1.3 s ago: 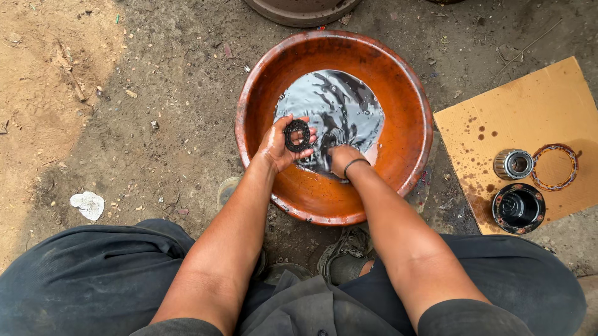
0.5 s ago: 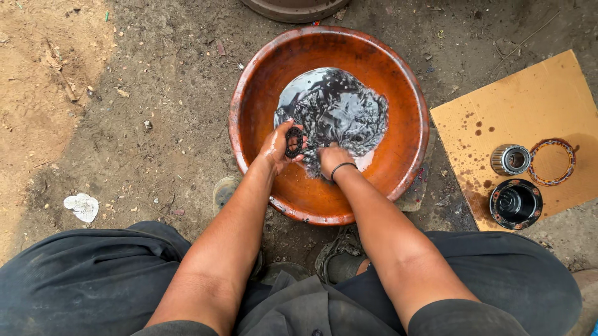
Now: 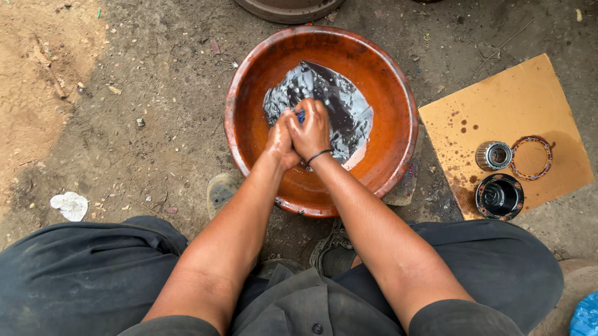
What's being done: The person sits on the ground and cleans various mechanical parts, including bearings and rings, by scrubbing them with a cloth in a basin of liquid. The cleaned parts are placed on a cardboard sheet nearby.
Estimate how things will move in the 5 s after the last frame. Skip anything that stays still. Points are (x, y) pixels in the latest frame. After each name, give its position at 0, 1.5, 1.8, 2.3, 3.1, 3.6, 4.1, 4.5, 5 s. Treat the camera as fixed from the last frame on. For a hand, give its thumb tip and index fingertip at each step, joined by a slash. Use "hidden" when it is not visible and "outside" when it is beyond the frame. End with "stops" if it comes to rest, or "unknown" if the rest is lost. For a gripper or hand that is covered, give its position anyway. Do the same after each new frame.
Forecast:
small black bearing ring: hidden (305, 120) (303, 113) (299, 101) (286, 107) (305, 127) (300, 125) (298, 120) (295, 115)
blue cloth: (300, 116) (327, 126) (301, 112) (300, 131) (298, 127) (315, 103) (326, 108) (311, 113) (327, 121)
left hand: (292, 110)/(305, 113) (296, 99)/(314, 101) (298, 104)/(311, 107) (292, 94)/(303, 92) (278, 89)/(293, 92) (298, 98)/(316, 103) (295, 96)/(313, 107) (306, 95)/(314, 99) (286, 94)/(301, 95)
right hand: (293, 116)/(301, 115) (339, 102)/(347, 103) (304, 118)/(308, 97) (302, 119)/(300, 132) (300, 126)/(301, 118) (311, 108)/(313, 102) (326, 117)/(325, 106) (309, 123)/(311, 116) (326, 116)/(327, 117)

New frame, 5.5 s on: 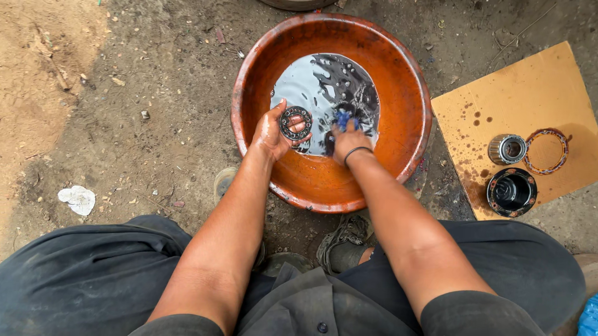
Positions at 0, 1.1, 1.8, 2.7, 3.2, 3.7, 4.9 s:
small black bearing ring: (296, 123) (287, 127) hidden hidden (318, 121) (315, 117) (346, 80)
blue cloth: (345, 119) (311, 138) (302, 116) (317, 81) (354, 112) (335, 128) (332, 134)
left hand: (282, 99)/(297, 110) (292, 102)/(291, 106) (284, 92)/(304, 99) (325, 120)/(324, 124) (315, 113)/(315, 112) (312, 116)/(311, 114) (316, 103)/(308, 100)
right hand: (342, 152)/(336, 125) (310, 136)/(310, 131) (292, 123)/(288, 105) (307, 84)/(311, 102) (352, 114)/(360, 111) (346, 137)/(345, 122) (349, 68)/(353, 78)

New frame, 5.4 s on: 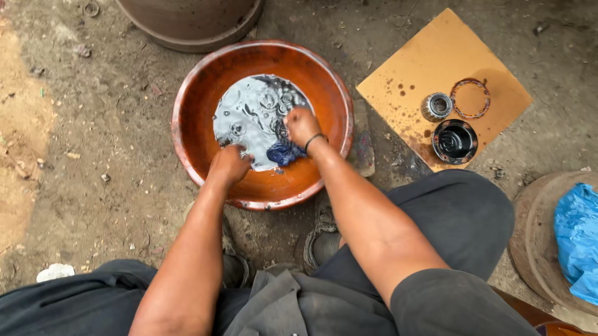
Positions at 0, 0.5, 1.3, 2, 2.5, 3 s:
small black bearing ring: (283, 129) hidden hidden (457, 130) (460, 95) hidden
left hand: (249, 148)/(239, 139) (251, 142)/(242, 142) (255, 154)/(250, 155) (255, 159)/(248, 159) (253, 163)/(244, 163) (271, 108)/(272, 109)
right hand: (282, 103)/(286, 110) (273, 113)/(277, 114) (375, 6)/(377, 11) (469, 127)/(468, 130) (461, 109)/(456, 112) (374, 18)/(370, 13)

